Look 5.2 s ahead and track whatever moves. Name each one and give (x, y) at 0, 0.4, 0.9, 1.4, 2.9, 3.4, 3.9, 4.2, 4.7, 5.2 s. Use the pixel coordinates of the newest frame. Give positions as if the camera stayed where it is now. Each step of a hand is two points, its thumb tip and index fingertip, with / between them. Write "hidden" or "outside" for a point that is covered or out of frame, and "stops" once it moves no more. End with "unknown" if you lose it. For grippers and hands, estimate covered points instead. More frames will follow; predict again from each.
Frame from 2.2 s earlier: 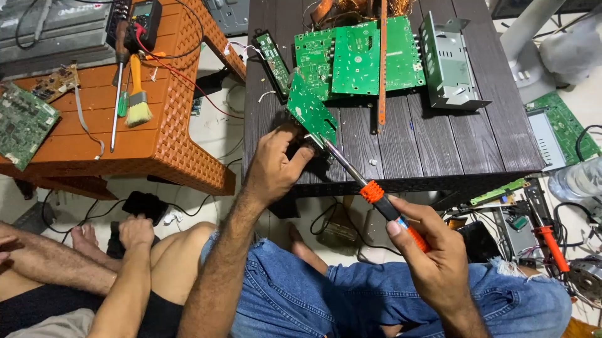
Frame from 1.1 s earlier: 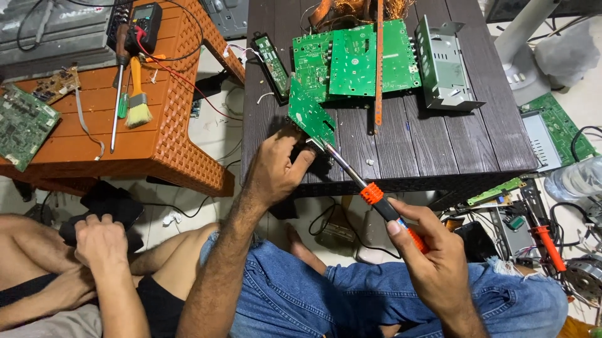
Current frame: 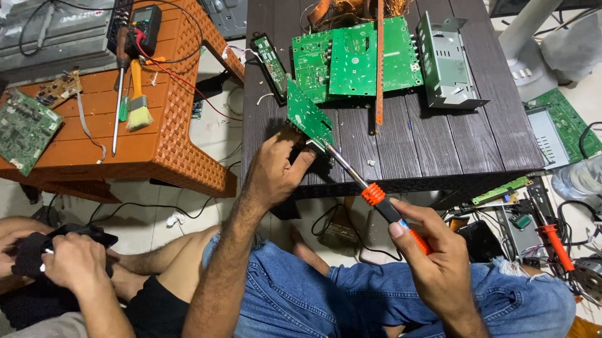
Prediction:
left hand: (309, 152)/(307, 151) (309, 153)/(305, 153) (307, 152)/(302, 155) (306, 153)/(303, 150) (309, 155)/(308, 153) (305, 155)/(304, 157) (305, 156)/(303, 156) (305, 156)/(306, 152) (305, 156)/(306, 151) (305, 156)/(300, 161)

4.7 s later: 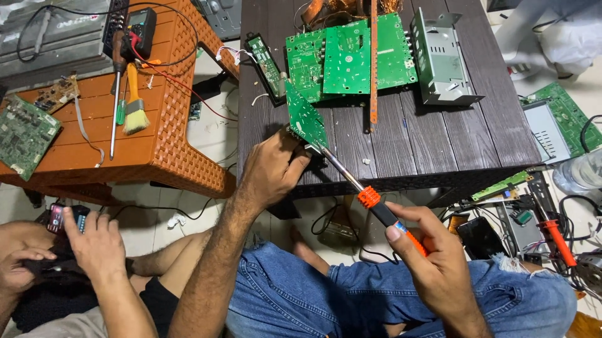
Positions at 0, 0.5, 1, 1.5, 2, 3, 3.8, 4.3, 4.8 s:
left hand: (303, 157)/(303, 152) (302, 156)/(298, 161) (303, 157)/(297, 161) (305, 158)/(303, 156) (305, 159)/(303, 152) (305, 159)/(305, 151) (298, 152)/(296, 148) (296, 151)/(291, 151) (296, 152)/(287, 159)
right hand: (393, 235)/(387, 212) (391, 236)/(385, 209) (389, 233)/(384, 209) (386, 228)/(381, 204) (391, 238)/(385, 213) (391, 238)/(386, 214) (380, 231)/(376, 206) (379, 231)/(376, 209) (379, 229)/(370, 207)

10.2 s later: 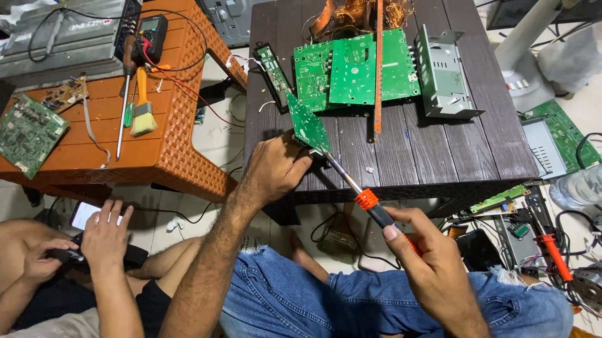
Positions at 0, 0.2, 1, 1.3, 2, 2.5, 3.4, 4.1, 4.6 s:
orange and black soldering iron: (367, 199) (365, 200) (362, 200) (361, 199) (364, 196) (381, 197) (370, 197) stops
right hand: (392, 233)/(383, 216) (388, 235)/(380, 218) (385, 237)/(380, 221) (386, 239)/(382, 217) (390, 234)/(388, 214) (407, 235)/(402, 214) (396, 232)/(389, 214) stops

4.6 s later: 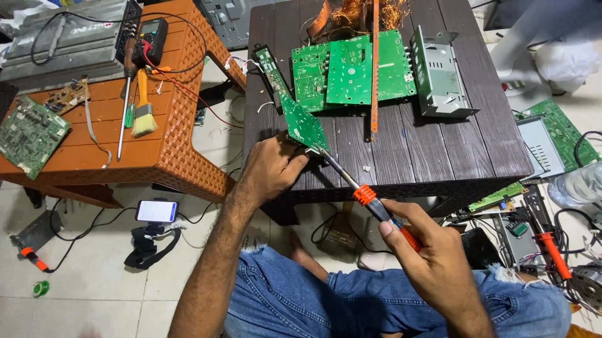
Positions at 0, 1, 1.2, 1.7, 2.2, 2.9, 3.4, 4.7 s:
orange and black soldering iron: (364, 195) (363, 195) (366, 191) (367, 185) (377, 196) (372, 197) stops
left hand: (302, 155)/(298, 162) (302, 154)/(295, 162) (302, 155)/(296, 162) (303, 158)/(301, 161) (305, 164)/(304, 161) (303, 162)/(308, 149) (303, 162)/(305, 158) (304, 164)/(304, 161)
right hand: (387, 229)/(382, 210) (386, 228)/(379, 210) (390, 223)/(384, 201) (388, 217)/(382, 193) (401, 231)/(395, 208) (397, 231)/(390, 209) (397, 230)/(388, 210) (400, 228)/(386, 212)

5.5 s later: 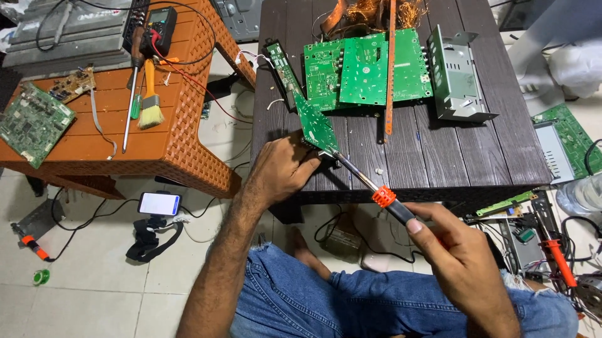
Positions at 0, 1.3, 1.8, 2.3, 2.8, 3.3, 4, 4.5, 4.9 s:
right hand: (414, 228)/(401, 214) (414, 230)/(409, 202) (412, 230)/(409, 204) (409, 230)/(404, 206) (410, 229)/(401, 207) (407, 222)/(397, 209) (411, 227)/(399, 211) (404, 230)/(396, 208) (405, 229)/(396, 204)

